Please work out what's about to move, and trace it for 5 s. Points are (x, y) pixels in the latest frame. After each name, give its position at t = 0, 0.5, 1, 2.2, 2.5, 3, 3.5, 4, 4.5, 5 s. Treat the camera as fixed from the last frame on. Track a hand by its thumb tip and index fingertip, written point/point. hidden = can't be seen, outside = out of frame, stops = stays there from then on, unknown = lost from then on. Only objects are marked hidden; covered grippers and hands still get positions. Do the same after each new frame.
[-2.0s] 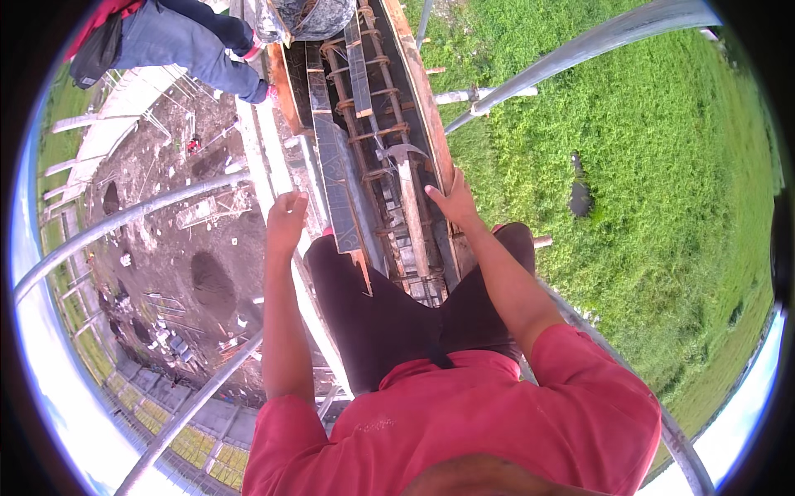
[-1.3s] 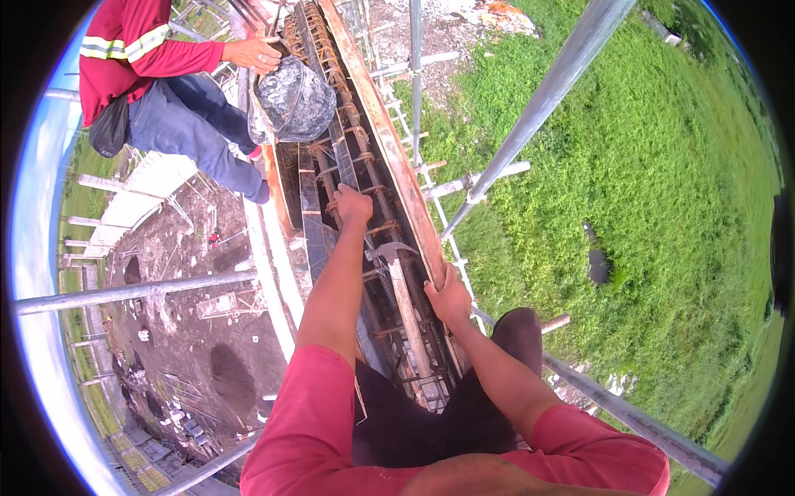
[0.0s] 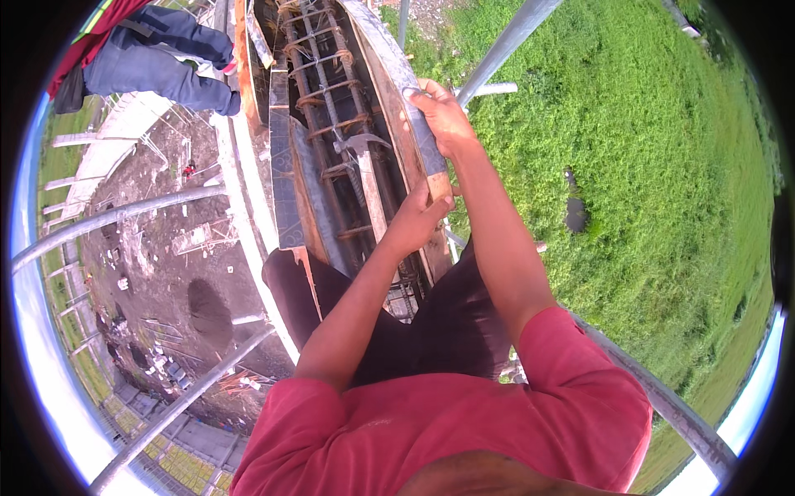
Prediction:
grey plywood strip with bare orange end: (400, 77) (413, 106) (400, 118) (381, 79) (381, 78) (381, 81) (382, 78) (395, 107) (398, 122) (386, 96)
left hand: (450, 197)/(448, 183) (390, 112)/(396, 108) (379, 80)/(378, 66) (381, 84)/(375, 75) (381, 86)/(376, 74) (381, 89)/(373, 81) (383, 90)/(377, 81) (410, 110)/(376, 93) (415, 125)/(380, 101) (290, 162)/(264, 155)
right hand: (406, 92)/(405, 88) (427, 142)/(431, 127) (423, 186)/(427, 171) (414, 180)/(425, 172) (414, 179)/(424, 172) (414, 178)/(425, 176) (414, 180)/(430, 179) (417, 186)/(427, 158) (412, 187)/(428, 159) (410, 184)/(437, 166)

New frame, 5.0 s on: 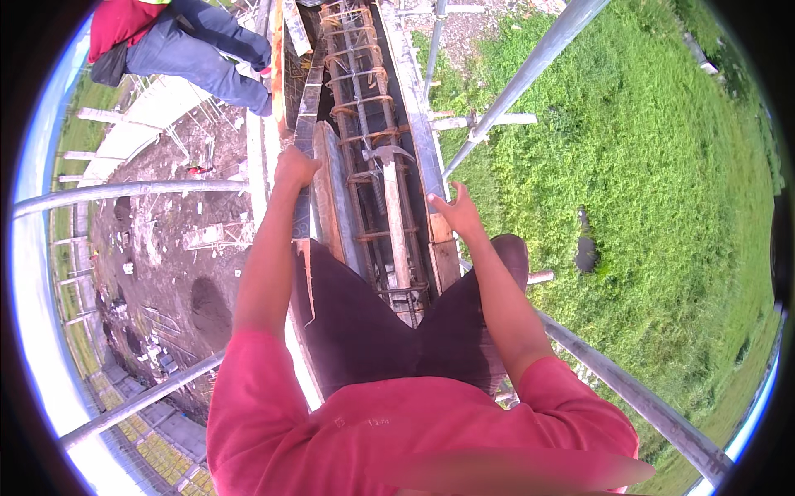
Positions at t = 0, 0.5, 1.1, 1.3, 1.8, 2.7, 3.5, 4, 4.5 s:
dark plywood strip with gold markings: (304, 136) (277, 208) (261, 264) (247, 268) (259, 256) (265, 248) (386, 257) (335, 202) (314, 207)
left hand: (319, 163)/(295, 154) (287, 241)/(261, 221) (278, 316)/(252, 290) (270, 369)/(244, 336) (306, 440)/(281, 432) (282, 449)/(265, 452) (217, 394)/(194, 404) (283, 374)/(278, 383) (215, 322)/(227, 299)
right hand: (429, 198)/(456, 184) (421, 169)/(450, 154) (334, 182)/(349, 165) (278, 174)/(280, 186) (253, 284)/(256, 288) (253, 373)/(263, 385) (337, 311)/(311, 298) (290, 259)/(281, 254) (252, 321)/(245, 298)

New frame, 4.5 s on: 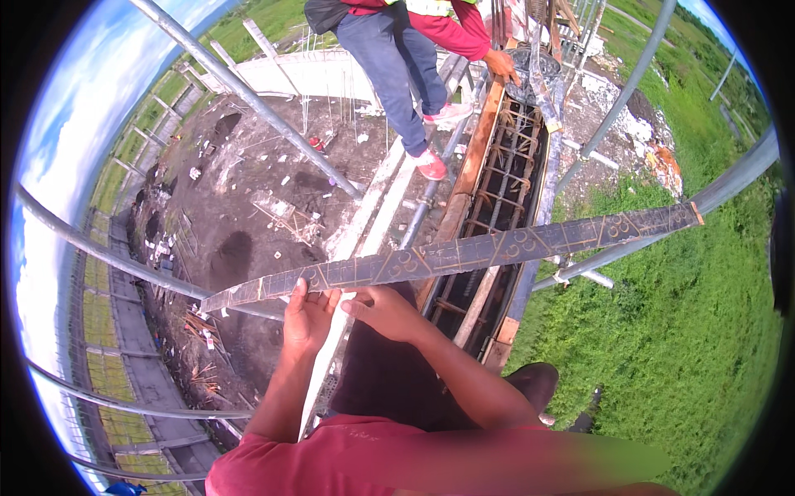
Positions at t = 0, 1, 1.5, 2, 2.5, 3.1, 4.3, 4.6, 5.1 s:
dark plywood strip with gold markings: (447, 257) (598, 217) (671, 259) (620, 237) (590, 240) (549, 260) (544, 247) (539, 273) (552, 259)
left hand: (296, 279)/(315, 271) (588, 257)/(578, 257) (664, 205)/(662, 206) (596, 193)/(591, 189) (578, 192)/(570, 193) (509, 300)/(504, 303) (508, 310)/(501, 311) (509, 307)/(499, 312) (506, 306)/(496, 307)
right hand: (341, 302)/(340, 281) (572, 369)/(601, 360) (549, 411)/(560, 416) (532, 416)/(545, 420) (533, 336)/(547, 342) (520, 254)/(542, 265) (518, 303)/(529, 297) (509, 321)/(522, 310) (506, 317)/(524, 305)

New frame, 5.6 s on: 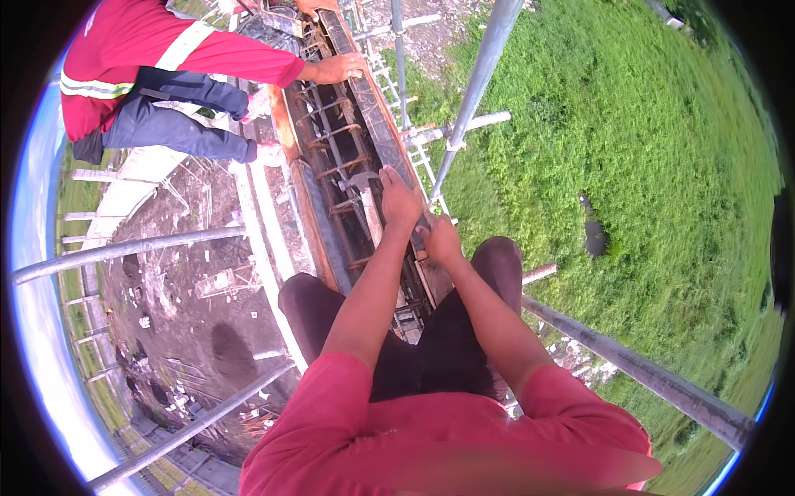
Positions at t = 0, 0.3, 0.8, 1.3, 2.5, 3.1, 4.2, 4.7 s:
dark plywood strip with gold markings: (376, 124) (377, 129) (347, 122) (336, 134) (298, 141) stops
pair of cement-stained plywood strips: (275, 26) (275, 26) (275, 26) (275, 26) (337, 74) (404, 38) (319, 30) (334, 74)
left hand: (417, 188)/(382, 165) (420, 190)/(385, 168) (410, 184)/(387, 163) (414, 191)/(395, 188) (415, 161)/(413, 155) (509, 163)/(510, 160) (472, 159)/(468, 161) (397, 128)/(405, 130)
right hand: (421, 230)/(430, 213) (418, 231)/(428, 211) (420, 230)/(433, 212) (424, 228)/(435, 209) (455, 240)/(454, 247) (548, 234)/(545, 234) (517, 234)/(514, 239) (452, 216)/(459, 218)

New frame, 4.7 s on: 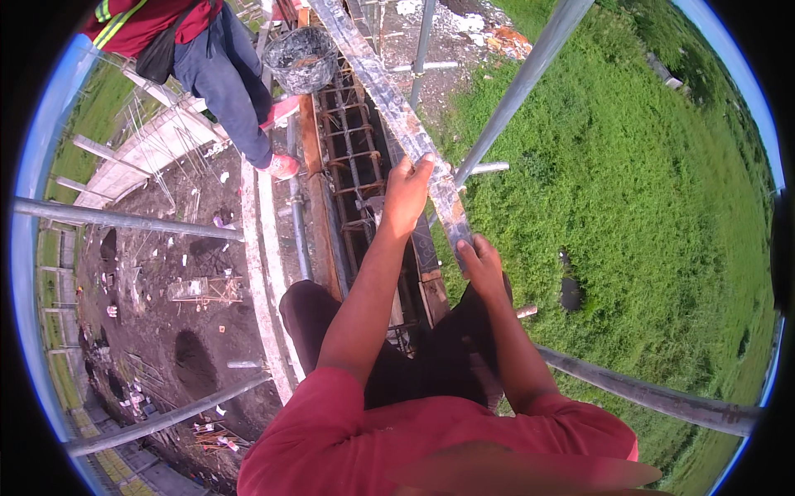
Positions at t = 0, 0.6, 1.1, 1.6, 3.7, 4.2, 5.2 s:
pair of cement-stained plywood strips: (388, 99) (385, 40) (372, 68) (539, 102) (731, 108) (589, 155) (618, 109)
left hand: (429, 158)/(432, 162) (472, 192)/(475, 190) (447, 188)/(454, 191) (580, 268)/(575, 244) (735, 224)/(704, 62) (608, 142)/(630, 91) (616, 151)/(602, 104)
right hand: (460, 243)/(464, 247) (497, 260)/(500, 267) (472, 257)/(463, 249) (463, 48)/(495, 28) unknown

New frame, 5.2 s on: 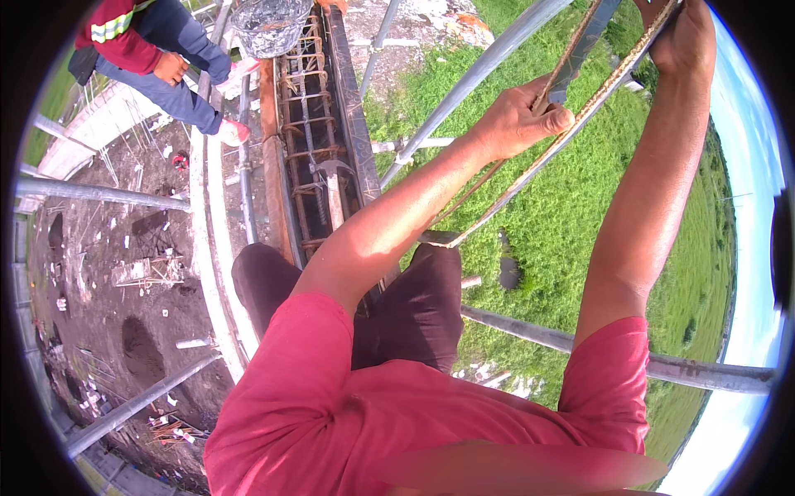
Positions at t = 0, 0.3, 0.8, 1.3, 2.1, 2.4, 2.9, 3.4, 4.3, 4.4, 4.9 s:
grey plywood strip with bare orange end: hidden hidden (365, 163) (365, 163) (354, 111) (350, 95) (328, 76) (355, 91) (354, 130) (352, 133) (360, 160)
pair of cement-stained plywood strips: (578, 93) (565, 118) (567, 101) (567, 152) (430, 149) (399, 128) (357, 106) (365, 130) (369, 174) (369, 177) (374, 193)
left hand: (574, 123)/(563, 87) (561, 152)/(570, 114) (551, 143)/(543, 109) (554, 163)/(557, 146) (385, 177)/(349, 155) (370, 159)/(334, 140) (346, 110)/(311, 95) (375, 138)/(338, 118) (370, 156)/(334, 131) (368, 157)/(333, 132) (369, 159)/(337, 138)

